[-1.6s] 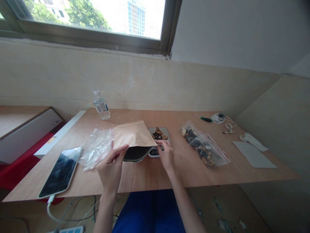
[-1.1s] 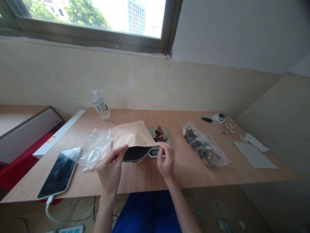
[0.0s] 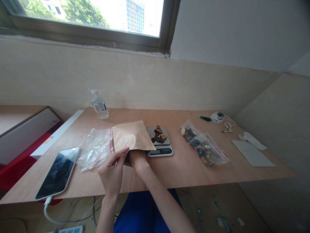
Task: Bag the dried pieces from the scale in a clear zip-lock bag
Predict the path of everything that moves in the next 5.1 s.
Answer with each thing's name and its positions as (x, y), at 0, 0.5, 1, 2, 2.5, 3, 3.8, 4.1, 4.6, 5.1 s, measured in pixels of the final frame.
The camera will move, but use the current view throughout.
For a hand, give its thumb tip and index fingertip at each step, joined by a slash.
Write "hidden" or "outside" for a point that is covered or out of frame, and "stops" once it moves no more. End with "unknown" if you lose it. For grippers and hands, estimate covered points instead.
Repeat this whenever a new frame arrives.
tan dried peel strip: hidden hidden hidden hidden hidden hidden hidden (152, 145) (151, 133) (151, 133)
left hand: (127, 153)/(127, 149) (127, 152)/(127, 149) (126, 152)/(126, 148) (125, 150)/(125, 147) (127, 149)/(126, 146) (128, 151)/(127, 148) (128, 150)/(127, 146) (124, 145)/(123, 142) stops
right hand: (125, 146)/(125, 136) (128, 146)/(127, 137) (132, 150)/(126, 140) (165, 128)/(165, 127) (138, 162)/(127, 158) unknown

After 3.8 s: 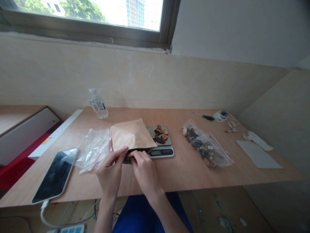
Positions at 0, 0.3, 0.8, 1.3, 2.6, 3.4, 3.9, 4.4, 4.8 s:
brown paper pouch with red label: (131, 137) (130, 136) (129, 136) (129, 136) (131, 139) (129, 139) (126, 121) stops
tan dried peel strip: hidden (152, 148) (151, 133) (151, 134) (151, 134) (151, 134) (151, 134) (151, 134) hidden
pale dried peel piece: hidden hidden hidden hidden hidden (144, 157) (183, 137) (177, 131) (167, 131)
left hand: (126, 152)/(126, 148) (122, 147)/(121, 143) (119, 146)/(118, 143) (120, 147)/(119, 143) (124, 156)/(124, 152) (119, 152)/(118, 148) (104, 102)/(105, 100) (126, 136)/(128, 132) (147, 152)/(152, 152)
right hand: (134, 159)/(127, 158) (158, 152)/(158, 149) (153, 135)/(149, 135) (156, 155)/(143, 161) (126, 150)/(125, 139) (146, 158)/(145, 154) (183, 135)/(185, 138) (171, 132)/(174, 126) (161, 134)/(163, 128)

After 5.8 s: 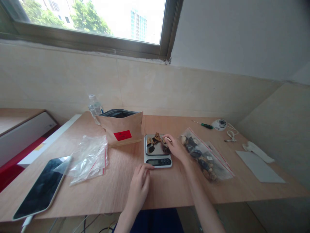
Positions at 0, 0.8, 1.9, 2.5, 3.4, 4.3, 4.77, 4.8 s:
clear zip-lock bag: hidden (89, 160) (89, 156) (88, 154) (120, 164) stops
pale dried peel piece: (168, 140) (163, 145) stops
brown dried peel piece: hidden hidden (177, 150) (177, 152) (179, 155) (167, 151) stops
left hand: (147, 172)/(154, 170) (159, 155)/(163, 147) (99, 158)/(99, 158) (98, 160)/(97, 160) (123, 177)/(124, 175) (123, 178)/(126, 175) (126, 179)/(126, 176) (126, 178)/(125, 177)
right hand: (166, 138)/(163, 138) (164, 139)/(165, 136) (175, 150)/(176, 145) (174, 149)/(173, 144) (176, 155)/(175, 149) (169, 152)/(167, 150) (174, 162)/(170, 159) (173, 162)/(169, 160)

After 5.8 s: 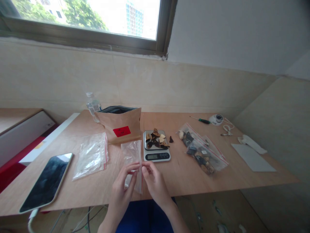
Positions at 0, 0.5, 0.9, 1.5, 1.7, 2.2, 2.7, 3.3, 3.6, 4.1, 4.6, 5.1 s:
clear zip-lock bag: (132, 163) (131, 167) (135, 171) (134, 178) (136, 162) (122, 171) (124, 173) (124, 175) stops
dark round dried piece: hidden hidden hidden (149, 145) (149, 145) (149, 144) (146, 144) (177, 151) stops
left hand: (136, 174)/(139, 168) (136, 174)/(137, 166) (131, 173)/(132, 172) (136, 174)/(135, 175) (120, 171)/(118, 173) (114, 172)/(113, 175) (114, 172)/(112, 170) (112, 172)/(107, 170) (110, 172)/(104, 171) (109, 174)/(104, 171) (109, 174)/(105, 172) (111, 173)/(108, 170)
right hand: (142, 167)/(138, 165) (141, 170)/(136, 175) (147, 165)/(144, 171) (143, 167)/(140, 172) (154, 155)/(152, 161) (151, 145)/(148, 147) (146, 147)/(146, 145) (179, 153)/(178, 154) (174, 148)/(173, 143) (171, 141)/(170, 140) (148, 146)/(148, 146) (171, 155)/(167, 153)

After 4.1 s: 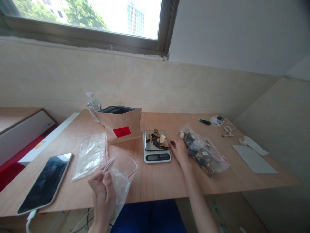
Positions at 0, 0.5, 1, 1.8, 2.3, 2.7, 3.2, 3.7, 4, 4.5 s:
clear zip-lock bag: (122, 178) (123, 179) (124, 177) (129, 179) (130, 177) (133, 172) (135, 161) (135, 166) (139, 166) (137, 168)
pale dried peel piece: (163, 138) (163, 138) (163, 138) (163, 138) (163, 138) (163, 138) (163, 138) (163, 141) (155, 137) hidden
left hand: (109, 175)/(104, 172) (109, 175)/(105, 173) (111, 174)/(108, 171) (119, 173)/(116, 169) (119, 172)/(117, 169) (121, 168)/(119, 166) (125, 157)/(122, 157) (123, 162)/(122, 160) (129, 162)/(128, 160) (127, 165)/(125, 164)
right hand: (172, 142)/(170, 141) (148, 146)/(148, 146) (171, 156)/(168, 154) (176, 161)/(173, 160) (176, 161)/(173, 161) (170, 155)/(168, 147) (159, 145)/(159, 137) (161, 142)/(159, 140) (158, 136)/(152, 138) (156, 138)/(156, 137)

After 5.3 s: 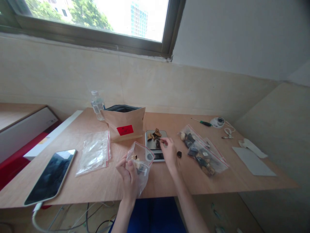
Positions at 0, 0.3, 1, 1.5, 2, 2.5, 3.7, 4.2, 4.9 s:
clear zip-lock bag: (140, 166) (140, 165) (138, 166) (137, 165) (136, 166) (137, 166) (137, 167) (137, 166) (149, 163)
bunch of brown dried peels: (155, 137) (155, 137) (155, 137) (154, 135) (154, 136) (156, 131) (137, 158) (134, 157) (148, 163)
right hand: (162, 142)/(159, 140) (157, 140)/(156, 138) (158, 144)/(154, 143) (149, 135)/(151, 128) (155, 138)/(153, 133) (155, 134)/(154, 128) (147, 139)/(144, 135) (141, 168)/(148, 147) (160, 158)/(155, 156)

